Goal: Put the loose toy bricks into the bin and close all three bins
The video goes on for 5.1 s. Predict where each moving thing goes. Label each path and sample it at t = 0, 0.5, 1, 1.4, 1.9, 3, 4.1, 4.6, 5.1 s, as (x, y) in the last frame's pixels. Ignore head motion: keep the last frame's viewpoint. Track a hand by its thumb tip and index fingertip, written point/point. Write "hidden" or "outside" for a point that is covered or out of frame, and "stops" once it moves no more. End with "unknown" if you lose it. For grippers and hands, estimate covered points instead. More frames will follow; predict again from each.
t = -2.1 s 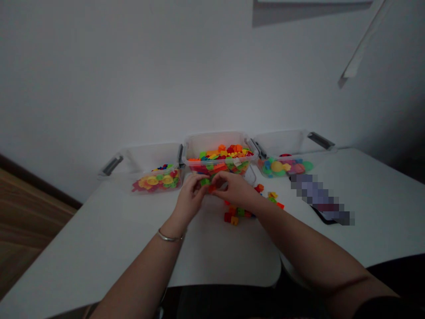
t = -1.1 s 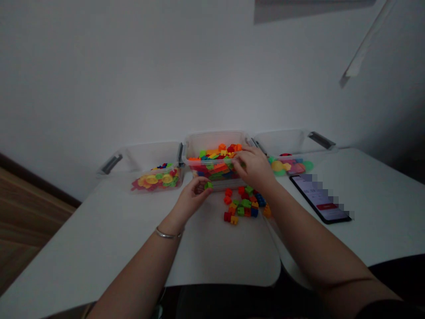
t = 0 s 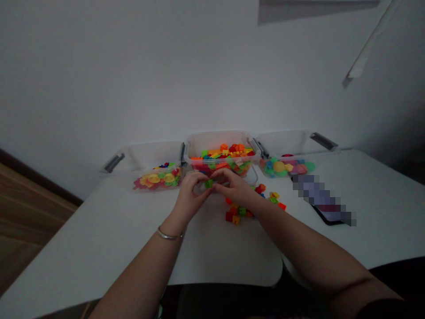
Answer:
small lime green brick: (209, 183) (211, 187) (237, 156) (250, 145) hidden hidden hidden hidden hidden
small red-orange brick: (230, 192) (230, 192) (230, 192) (230, 192) (230, 192) hidden (225, 190) (255, 145) hidden
small red-orange brick: (229, 201) (229, 201) (229, 201) (229, 201) (229, 201) (223, 197) (218, 201) stops
left hand: (212, 187)/(209, 182) (214, 190)/(212, 185) (214, 191)/(216, 186) (217, 197)/(221, 191) (219, 202)/(232, 194) (217, 203)/(224, 202) (216, 203)/(219, 199) stops
right hand: (212, 186)/(212, 179) (209, 189)/(213, 184) (234, 161)/(237, 154) (254, 151)/(249, 144) (242, 158)/(235, 150) (226, 185)/(221, 184) (224, 193)/(220, 193) (254, 146)/(254, 145) (251, 150)/(249, 149)

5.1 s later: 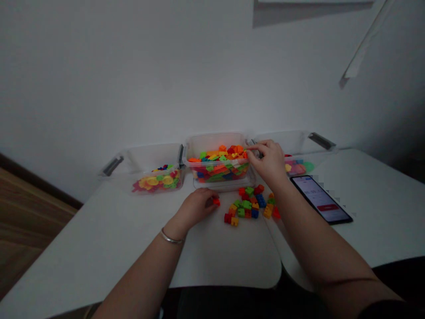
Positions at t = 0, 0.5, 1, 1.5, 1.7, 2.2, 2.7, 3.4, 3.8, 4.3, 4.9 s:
small red-orange brick: (216, 202) (216, 202) (218, 194) (215, 193) (215, 192) (222, 176) (237, 157) hidden hidden hidden hidden
dark red brick: (228, 218) (228, 218) (228, 218) (228, 218) (228, 218) (228, 218) (228, 218) (228, 215) (228, 212) (217, 195) (215, 188)
left hand: (215, 205)/(218, 200) (215, 205)/(218, 200) (219, 197)/(217, 192) (217, 195)/(214, 191) (216, 195)/(213, 191) (218, 195)/(215, 183) (228, 217)/(231, 205) (228, 221)/(235, 211) (228, 217)/(232, 211) (219, 198)/(220, 192) (212, 189)/(212, 181)
right hand: (249, 151)/(248, 150) (250, 153)/(246, 155) (237, 160)/(231, 158) (216, 192)/(216, 189) (215, 193)/(214, 191) (223, 177)/(222, 174) (239, 158)/(236, 155) (237, 162)/(235, 153) (238, 161)/(232, 151) (232, 165)/(225, 162) (213, 194)/(209, 190)

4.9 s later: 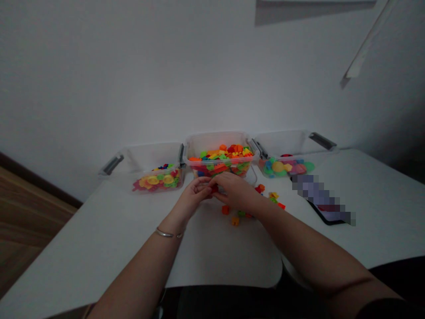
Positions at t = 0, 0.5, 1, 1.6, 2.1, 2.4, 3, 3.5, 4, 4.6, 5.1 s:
dark red brick: (214, 188) (244, 151) hidden hidden hidden hidden hidden hidden hidden hidden hidden
small orange brick: (226, 210) (226, 210) (226, 210) (226, 210) (224, 205) (220, 195) (217, 194) (238, 158) hidden hidden hidden
small yellow brick: (232, 205) (232, 205) (232, 205) (232, 205) (232, 205) (232, 205) (232, 205) (232, 205) (232, 205) (227, 208) (219, 194)
left hand: (212, 188)/(211, 181) (214, 189)/(215, 185) (222, 206)/(224, 200) (226, 212)/(231, 208) (224, 209)/(227, 204) (222, 198)/(219, 190) (219, 197)/(211, 184) (219, 195)/(217, 187) (223, 206)/(230, 198) (227, 212)/(231, 211) (223, 198)/(217, 186)
right hand: (213, 193)/(209, 189) (241, 155)/(242, 152) (245, 156)/(242, 155) (242, 158)/(241, 159) (245, 155)/(241, 144) (235, 164)/(228, 162) (219, 197)/(213, 198) (238, 164)/(234, 157) (246, 156)/(244, 158) (247, 157)/(242, 150) (231, 166)/(225, 163)

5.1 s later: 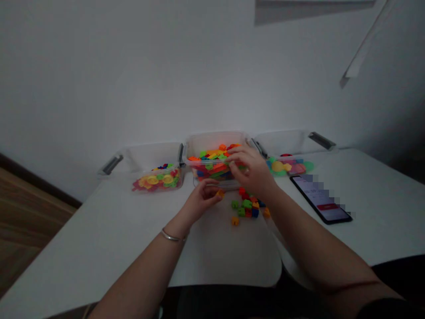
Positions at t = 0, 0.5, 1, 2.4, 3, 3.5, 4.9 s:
small yellow brick: (220, 193) (222, 185) (225, 175) hidden hidden hidden hidden
small yellow brick: (235, 221) (235, 221) (235, 221) (227, 213) (219, 193) (225, 176) hidden
small lime green brick: (235, 205) (235, 205) (235, 205) (235, 205) (235, 205) (235, 205) (225, 200)
left hand: (223, 198)/(218, 185) (217, 195)/(212, 183) (218, 194)/(216, 185) (226, 215)/(230, 211) (220, 194)/(218, 193) (218, 193)/(217, 184) (222, 206)/(229, 199)
right hand: (232, 165)/(225, 163) (215, 198)/(203, 195) (225, 178)/(218, 173) (255, 152)/(249, 151) (215, 188)/(218, 185) (224, 179)/(225, 174) (238, 159)/(235, 146)

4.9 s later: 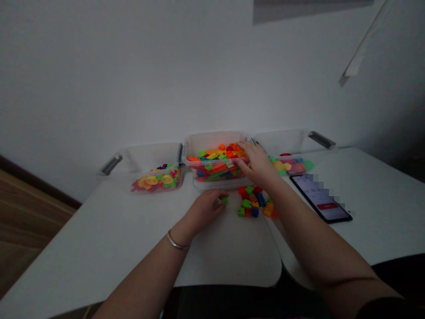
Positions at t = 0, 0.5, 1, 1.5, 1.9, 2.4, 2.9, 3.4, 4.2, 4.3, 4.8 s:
small lime green brick: (224, 200) (213, 183) (216, 187) (242, 149) (249, 149) hidden hidden hidden hidden hidden hidden
long lime green brick: (246, 204) (246, 204) (246, 204) (246, 204) (246, 204) (238, 201) (229, 199) (222, 197) (221, 194) (221, 193) (228, 171)
small lime green brick: (241, 211) (241, 211) (241, 211) (241, 211) (241, 211) (232, 208) (224, 205) (216, 202) (213, 199) (211, 199) (215, 197)
small orange brick: (248, 213) (248, 213) (248, 213) (248, 213) (248, 213) (240, 213) (232, 213) (222, 206) stops
left hand: (221, 206)/(228, 198) (214, 186)/(210, 181) (215, 188)/(211, 182) (215, 188)/(212, 185) (226, 209)/(236, 197) (241, 225)/(253, 214) (233, 213)/(236, 210) (220, 208)/(224, 192) (217, 201)/(218, 194) stops
right hand: (237, 159)/(234, 145) (223, 181)/(211, 178) (213, 195)/(206, 189) (242, 155)/(242, 149) (251, 151)/(247, 145) (242, 155)/(238, 156) (242, 156)/(237, 148) (228, 179)/(223, 179) (223, 197)/(220, 195) (224, 196)/(220, 195) (234, 173)/(223, 166)

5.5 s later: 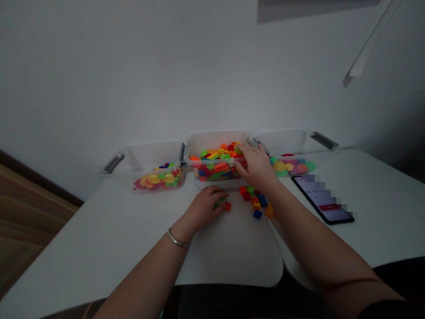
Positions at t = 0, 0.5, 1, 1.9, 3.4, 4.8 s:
small lime green brick: (220, 202) (219, 200) (218, 197) (218, 202) (221, 189) (245, 154)
small orange brick: (228, 206) (228, 206) (228, 206) (233, 189) hidden hidden
left hand: (223, 205)/(228, 197) (221, 204)/(226, 194) (216, 204)/(223, 191) (219, 207)/(225, 198) (221, 192)/(218, 192) (219, 194)/(216, 189)
right hand: (235, 162)/(235, 147) (236, 163)/(235, 145) (230, 193)/(226, 190) (234, 190)/(227, 192) (231, 171)/(225, 167) (247, 158)/(239, 154)

